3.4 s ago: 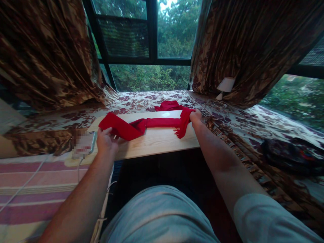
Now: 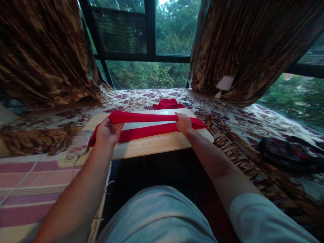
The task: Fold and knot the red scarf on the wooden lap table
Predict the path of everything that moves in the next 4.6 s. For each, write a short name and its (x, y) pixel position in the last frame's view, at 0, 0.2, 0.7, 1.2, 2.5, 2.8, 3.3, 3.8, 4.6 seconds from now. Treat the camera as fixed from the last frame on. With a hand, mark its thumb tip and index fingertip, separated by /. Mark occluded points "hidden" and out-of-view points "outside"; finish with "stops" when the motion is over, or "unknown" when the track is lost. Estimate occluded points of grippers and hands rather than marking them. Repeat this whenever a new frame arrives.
red fringed scarf: (144, 117) (145, 118) (148, 113) (147, 116) (146, 121) (147, 111) (147, 115) stops
left hand: (109, 120)/(111, 117) (114, 121)/(114, 119) (136, 124)/(135, 122) (141, 140)/(138, 130) (132, 128)/(131, 133) (130, 121)/(130, 117) (147, 131)/(147, 124) (142, 132)/(142, 127) (134, 125)/(134, 125)
right hand: (178, 120)/(175, 112) (184, 116)/(181, 111) (186, 112)/(188, 111) (168, 132)/(169, 127) (175, 118)/(176, 111) (176, 113)/(178, 103) (176, 118)/(177, 112) (178, 118)/(182, 115) (166, 127)/(172, 125)

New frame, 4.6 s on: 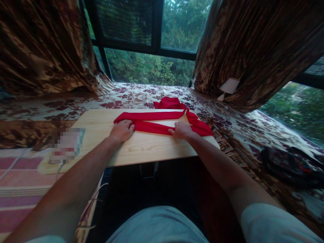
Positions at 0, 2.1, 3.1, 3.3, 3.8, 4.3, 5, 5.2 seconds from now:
red fringed scarf: (149, 115) (140, 116) (145, 118) (152, 119) (152, 106) (151, 115) (148, 114) (147, 115)
left hand: (134, 125)/(133, 124) (113, 116)/(115, 117) (126, 126)/(128, 124) (129, 122)/(131, 123) (138, 121)/(136, 118) unknown
right hand: (169, 130)/(175, 127) (135, 136)/(140, 134) (163, 97)/(164, 85) (166, 95)/(167, 83) (172, 84)/(174, 71) (176, 92)/(173, 90) (180, 101)/(174, 98) (180, 102)/(177, 102)

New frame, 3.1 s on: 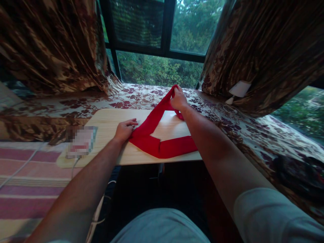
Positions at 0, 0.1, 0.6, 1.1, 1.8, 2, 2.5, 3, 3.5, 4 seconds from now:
red fringed scarf: (153, 119) (160, 121) (161, 108) (160, 116) (157, 116) (156, 116) (156, 117) (156, 118) (157, 118) (153, 117)
left hand: (136, 126)/(137, 125) (138, 123)/(140, 124) (147, 122)/(145, 119) unknown
right hand: (172, 99)/(174, 87) (175, 97)/(177, 86) (182, 87)/(185, 74) (185, 95)/(183, 92) (189, 104)/(183, 100) (189, 105)/(186, 105) (198, 104)/(196, 102) (163, 136)/(159, 130) (156, 142)/(153, 135) (176, 124)/(174, 121)

